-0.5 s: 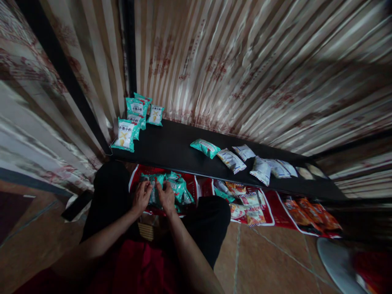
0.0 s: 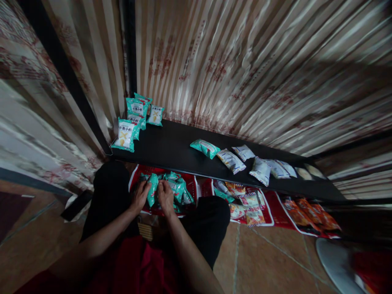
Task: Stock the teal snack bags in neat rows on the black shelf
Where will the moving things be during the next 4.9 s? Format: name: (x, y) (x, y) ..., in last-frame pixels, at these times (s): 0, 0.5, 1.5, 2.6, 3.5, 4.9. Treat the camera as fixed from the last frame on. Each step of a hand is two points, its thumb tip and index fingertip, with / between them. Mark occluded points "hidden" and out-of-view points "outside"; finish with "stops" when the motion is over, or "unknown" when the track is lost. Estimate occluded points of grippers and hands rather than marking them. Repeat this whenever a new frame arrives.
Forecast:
right hand: (161, 183)/(157, 182) (158, 186)/(155, 182) (159, 186)/(160, 182) (165, 180)/(168, 180) (157, 193)/(155, 193) (155, 189)/(155, 192)

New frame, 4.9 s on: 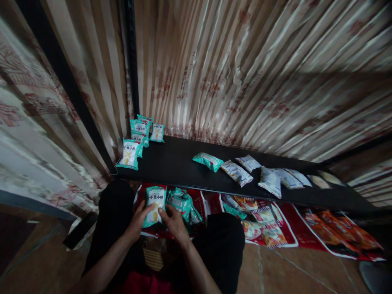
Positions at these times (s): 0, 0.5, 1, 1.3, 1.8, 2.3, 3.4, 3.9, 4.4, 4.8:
teal snack bag: (155, 205) (150, 195) (150, 183) (151, 177) (154, 167) (155, 164) (159, 152) (160, 147) (158, 144) (158, 140)
left hand: (154, 204)/(152, 199) (149, 194)/(148, 190) (150, 181)/(148, 179) (150, 175)/(148, 174) (151, 166)/(147, 165) (152, 162)/(149, 161) (155, 151)/(155, 150) (157, 148)/(155, 146) (154, 146)/(153, 143) (155, 146)/(152, 140)
right hand: (159, 208)/(160, 211) (155, 198)/(154, 199) (156, 184)/(155, 189) (156, 179)/(158, 188) (157, 170)/(158, 176) (158, 165)/(159, 173) (161, 154)/(163, 162) (161, 151)/(162, 156) (159, 148)/(159, 152) (159, 146)/(159, 147)

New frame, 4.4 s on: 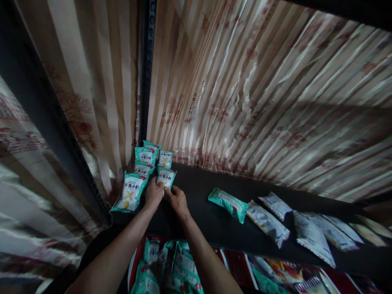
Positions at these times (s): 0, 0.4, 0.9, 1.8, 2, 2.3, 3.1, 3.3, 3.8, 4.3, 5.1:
teal snack bag: (165, 180) (165, 175) (165, 172) (163, 167) (163, 166) (163, 167) (163, 167) (163, 168) (161, 172) stops
left hand: (160, 182)/(158, 177) (161, 182)/(157, 173) (164, 184)/(160, 174) (164, 185)/(162, 174) (164, 185)/(161, 175) (163, 184)/(162, 175) (163, 184)/(162, 174) (163, 185)/(162, 175) (169, 211)/(179, 202) (182, 281)/(196, 271) outside
right hand: (166, 187)/(166, 191) (166, 184)/(165, 183) (166, 179)/(165, 179) (165, 174)/(165, 171) (165, 174)/(165, 171) (165, 173)/(165, 170) (165, 174)/(167, 172) (170, 176)/(172, 173) (175, 202)/(173, 194) (188, 267)/(182, 251) outside

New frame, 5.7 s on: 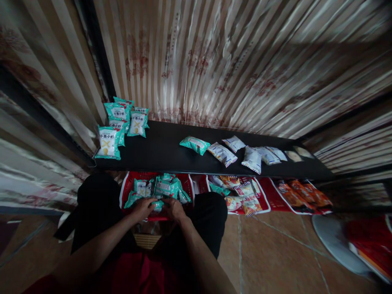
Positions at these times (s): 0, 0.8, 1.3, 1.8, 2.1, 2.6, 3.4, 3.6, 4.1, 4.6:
teal snack bag: (157, 206) (157, 200) (150, 196) (147, 193) (146, 193) (148, 194) (150, 196) stops
left hand: (154, 205)/(159, 202) (154, 195)/(153, 194) (146, 190)/(148, 191) (141, 188)/(146, 188) (141, 189)/(144, 190) (142, 191)/(144, 188) (142, 193)/(139, 189) (142, 194)/(138, 187) (147, 203)/(153, 195) (151, 206)/(155, 195)
right hand: (164, 208)/(160, 201) (163, 195)/(161, 192) (155, 196)/(154, 190) (143, 203)/(140, 190) (137, 210)/(138, 194) (159, 188)/(165, 181) (159, 189)/(164, 189) stops

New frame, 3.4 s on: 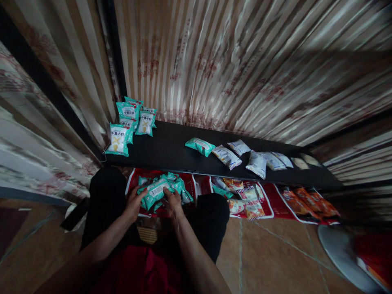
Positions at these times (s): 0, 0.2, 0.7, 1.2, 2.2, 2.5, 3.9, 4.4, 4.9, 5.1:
teal snack bag: (156, 193) (156, 193) (157, 193) (159, 193) (157, 196) (156, 196) (154, 192) (155, 187) (153, 186) (152, 184)
left hand: (148, 189)/(145, 185) (147, 190)/(144, 184) (153, 199)/(158, 192) (156, 203)/(161, 192) (157, 198)/(162, 191) (157, 195)/(161, 190) (151, 181)/(152, 178) (152, 184)/(152, 181) (152, 186)/(152, 184) (150, 184)/(150, 184)
right hand: (164, 187)/(169, 187) (165, 188)/(170, 187) (165, 186)/(168, 187) (166, 186)/(169, 187) (163, 191)/(160, 184) (156, 198)/(156, 187) (156, 191)/(156, 186) (159, 185)/(157, 183) (157, 182)/(155, 182) (156, 180)/(152, 180)

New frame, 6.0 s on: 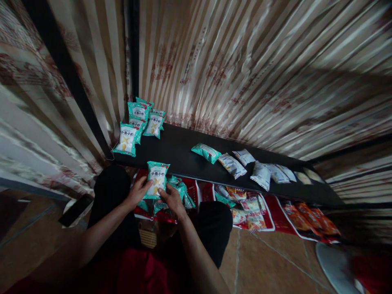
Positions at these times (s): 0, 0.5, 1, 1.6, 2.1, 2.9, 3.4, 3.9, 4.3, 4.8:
teal snack bag: (156, 180) (155, 176) (155, 176) (158, 164) (160, 152) (159, 140) (158, 135) (157, 131) (154, 130) (152, 129)
left hand: (154, 181)/(153, 180) (151, 176)/(151, 174) (151, 175)/(151, 173) (151, 165)/(150, 160) (153, 156)/(153, 151) (152, 144)/(152, 139) (155, 148)/(153, 136) (155, 149)/(154, 136) (153, 146)/(152, 133) (153, 145)/(151, 134)
right hand: (159, 188)/(158, 185) (158, 183)/(156, 180) (165, 170)/(160, 172) (157, 169)/(157, 167) (159, 159)/(159, 157) (159, 146)/(159, 146) (158, 140)/(158, 139) (156, 136)/(160, 133) (154, 134)/(157, 130) (153, 134)/(156, 130)

